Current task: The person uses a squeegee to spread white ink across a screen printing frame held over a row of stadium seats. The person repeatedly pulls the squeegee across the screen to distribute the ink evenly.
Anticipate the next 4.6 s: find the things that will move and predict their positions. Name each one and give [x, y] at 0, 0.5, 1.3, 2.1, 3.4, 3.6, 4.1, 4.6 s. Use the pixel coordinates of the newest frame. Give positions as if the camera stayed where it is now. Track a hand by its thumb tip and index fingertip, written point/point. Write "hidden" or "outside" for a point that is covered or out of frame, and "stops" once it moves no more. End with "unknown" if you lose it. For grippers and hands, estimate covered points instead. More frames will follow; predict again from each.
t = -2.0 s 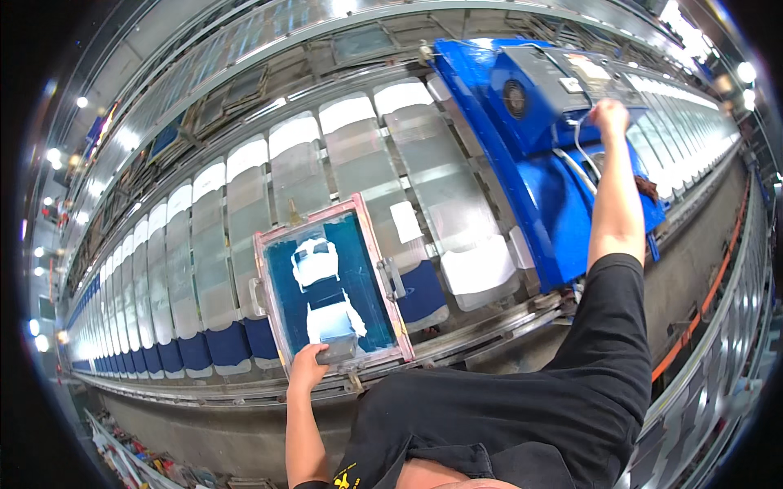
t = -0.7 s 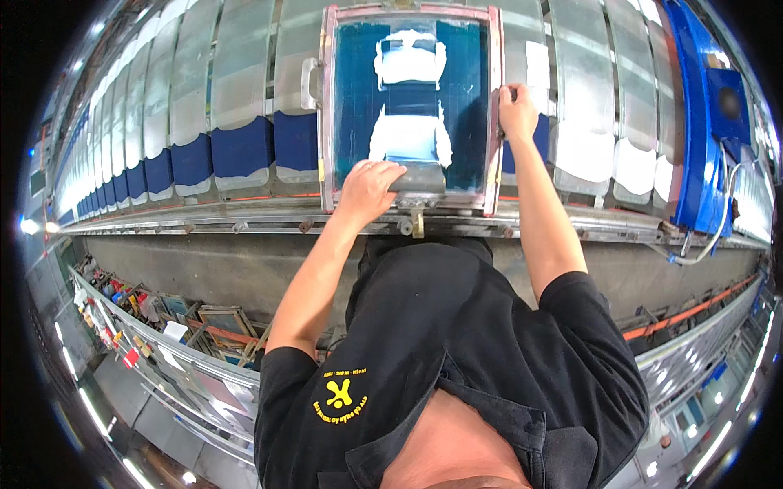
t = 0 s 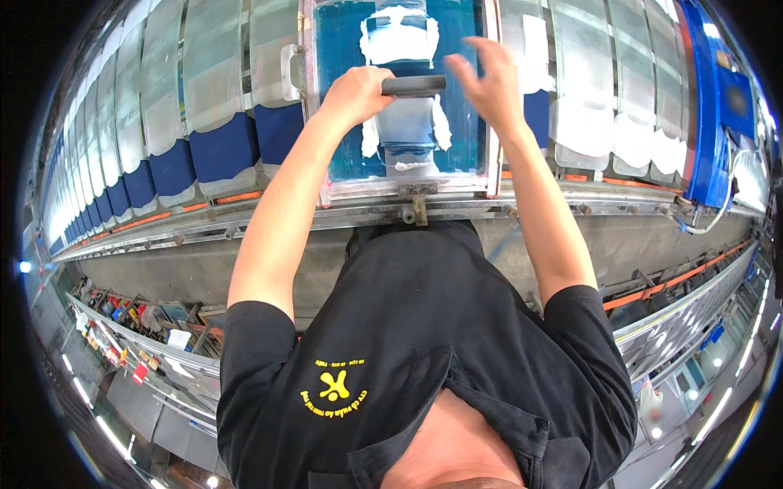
screen printing frame with teal mesh: [403, 88] [403, 88] [405, 86] [314, 95] [285, 103] [285, 103] [307, 96] [284, 107]
dark-handled squeegee: [409, 87] [408, 134] [414, 100] [325, 164] [289, 128] [287, 104] [292, 111] [295, 179]
left hand: [391, 96]/[391, 85] [395, 150]/[392, 139] [398, 114]/[400, 93] [311, 187]/[316, 157] [282, 146]/[281, 134] [285, 117]/[282, 108] [279, 127]/[282, 109] [282, 202]/[288, 176]
right hand: [448, 62]/[465, 40] [411, 145]/[425, 131] [508, 66]/[516, 60] [429, 55]/[435, 49] [295, 139]/[305, 125] [286, 115]/[297, 102] [403, 61]/[417, 59] [394, 49]/[407, 44]

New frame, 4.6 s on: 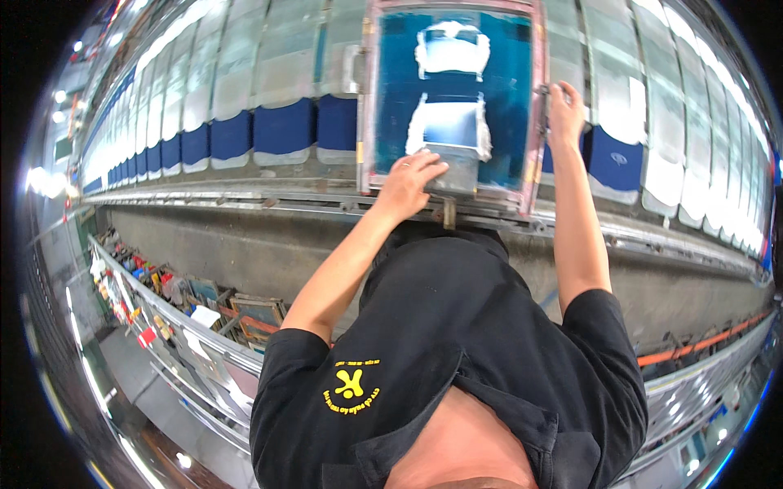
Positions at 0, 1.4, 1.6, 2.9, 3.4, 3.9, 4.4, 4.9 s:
screen printing frame with teal mesh: [450, 100] [357, 93] [357, 93] [341, 92] [312, 104] [281, 103] stops
dark-handled squeegee: [448, 170] [360, 109] [356, 130] [332, 156] [277, 144] [278, 99] [280, 105] [280, 125]
left hand: [424, 190]/[444, 164] [354, 117]/[353, 108] [349, 137]/[350, 130] [315, 173]/[326, 149] [268, 153]/[273, 137] [275, 107]/[280, 97] [272, 118]/[275, 112] [268, 135]/[275, 123]
right hand: [553, 84]/[559, 83] [363, 115]/[370, 104] [361, 135]/[370, 125] [437, 57]/[447, 55] [370, 74]/[388, 68] [273, 95]/[285, 80] [279, 115]/[289, 105] [310, 86]/[327, 78]

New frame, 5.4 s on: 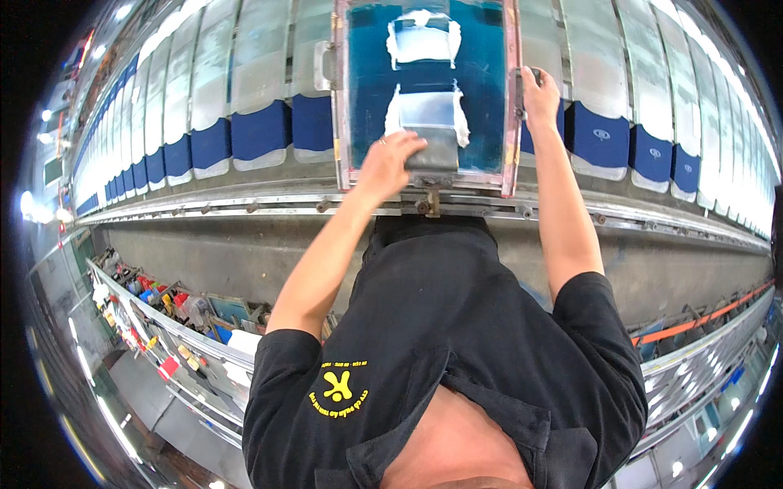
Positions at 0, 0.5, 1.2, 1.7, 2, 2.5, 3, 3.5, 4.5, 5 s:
screen printing frame with teal mesh: [426, 90] [344, 93] [317, 96] [317, 96] [317, 96] [335, 97] [317, 88] [290, 99] [270, 103] [270, 103]
dark-handled squeegee: [428, 150] [348, 158] [329, 90] [318, 134] [320, 109] [323, 102] [321, 160] [283, 165] [269, 121] [269, 127]
left hand: [405, 167]/[423, 144] [332, 172]/[341, 147] [315, 101]/[323, 86] [313, 146]/[315, 137] [317, 116]/[320, 108] [309, 115]/[318, 99] [309, 180]/[317, 158] [270, 175]/[279, 160] [266, 129]/[265, 121] [267, 131]/[266, 122]
right hand: [523, 68]/[530, 70] [449, 62]/[457, 59] [403, 63]/[430, 51] [321, 142]/[327, 131] [321, 112]/[327, 101] [418, 63]/[435, 57] [428, 46]/[433, 42] [379, 66]/[396, 59] [270, 127]/[273, 118] [273, 127]/[272, 120]

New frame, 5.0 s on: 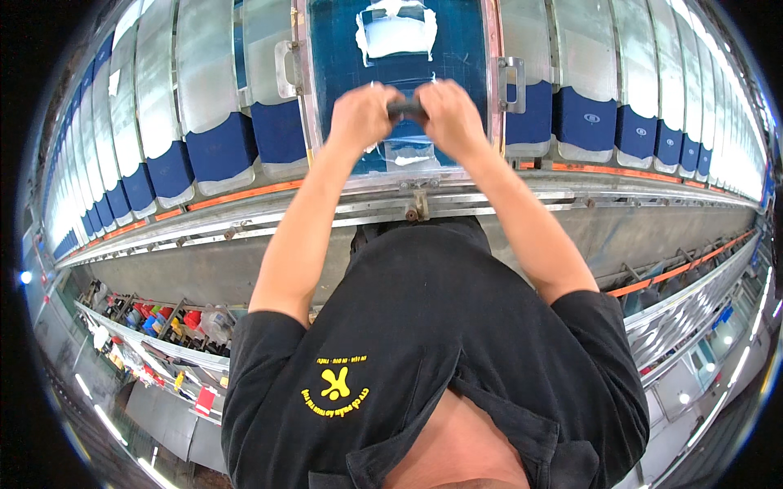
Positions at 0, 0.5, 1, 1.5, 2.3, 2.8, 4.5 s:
screen printing frame with teal mesh: [399, 79] [400, 78] [377, 75] [287, 105] [281, 100] [281, 100] [229, 124]
dark-handled squeegee: [406, 110] [411, 90] [379, 175] [292, 175] [282, 94] [281, 97] [205, 158]
left hand: [400, 114]/[397, 103] [391, 107]/[397, 90] [349, 192]/[371, 167] [279, 194]/[278, 171] [278, 106]/[277, 94] [278, 111]/[274, 103] [201, 173]/[198, 158]
right hand: [415, 111]/[421, 103] [508, 58]/[508, 59] [515, 24]/[519, 19] [403, 55]/[411, 46] [284, 102]/[292, 84] [290, 103]/[296, 92] [287, 77]/[305, 66]

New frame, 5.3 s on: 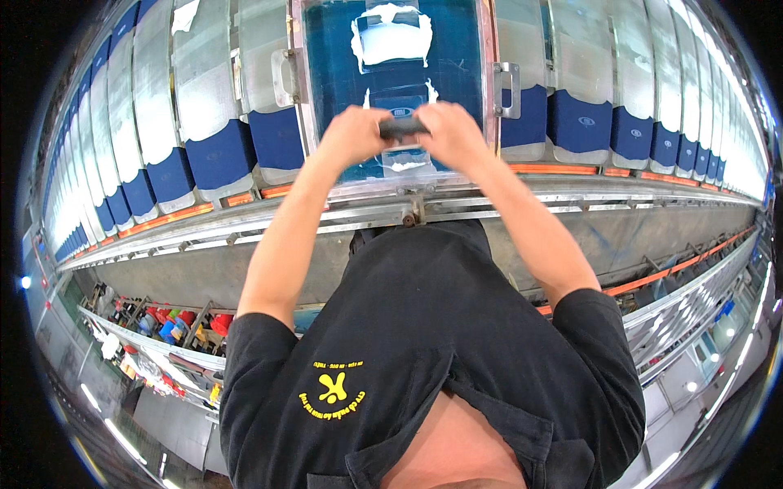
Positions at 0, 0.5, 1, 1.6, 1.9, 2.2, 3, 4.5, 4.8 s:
screen printing frame with teal mesh: [396, 86] [396, 86] [396, 84] [299, 105] [298, 105] [294, 107] [279, 109] [247, 115] [213, 135]
dark-handled squeegee: [403, 127] [405, 140] [404, 147] [309, 177] [288, 139] [278, 134] [283, 145] [262, 186] [222, 197]
left hand: [392, 136]/[388, 124] [391, 153]/[390, 136] [376, 169]/[392, 144] [296, 193]/[299, 171] [275, 154]/[275, 134] [267, 147]/[266, 130] [279, 150]/[278, 138] [254, 207]/[252, 184] [217, 209]/[213, 192]
right hand: [416, 130]/[420, 119] [429, 125]/[441, 106] [505, 57]/[509, 54] [412, 57]/[418, 52] [390, 63]/[405, 57] [382, 66]/[402, 58] [293, 148]/[290, 137] [346, 53]/[353, 48] [291, 77]/[304, 68]

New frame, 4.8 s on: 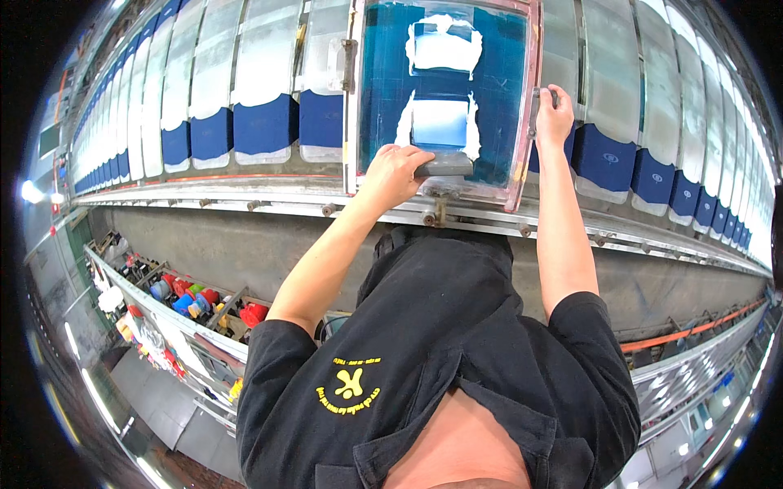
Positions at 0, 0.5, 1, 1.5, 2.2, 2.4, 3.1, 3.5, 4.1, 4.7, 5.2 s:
screen printing frame with teal mesh: [442, 97] [440, 99] [438, 93] [438, 93] [435, 98] [392, 95] [348, 95] [329, 92] [329, 92] [333, 95] [264, 103]
dark-handled squeegee: [442, 165] [449, 93] [435, 137] [436, 146] [431, 173] [391, 164] [344, 91] [333, 115] [332, 138] [332, 164] [262, 166]
left hand: [424, 177]/[432, 156] [432, 100]/[435, 89] [424, 142]/[425, 130] [425, 153]/[428, 139] [402, 188]/[422, 164] [368, 179]/[383, 155] [328, 102]/[333, 88] [325, 122]/[329, 110] [323, 146]/[326, 132] [311, 176]/[324, 155] [252, 179]/[255, 160]
right hand: [542, 88]/[548, 85] [532, 87]/[551, 88] [441, 142]/[450, 129] [441, 149]/[453, 136] [544, 73]/[544, 73] [507, 66]/[509, 65] [431, 69]/[457, 65] [338, 121]/[342, 108] [332, 138]/[346, 125] [438, 64]/[442, 68] [355, 70]/[366, 64]

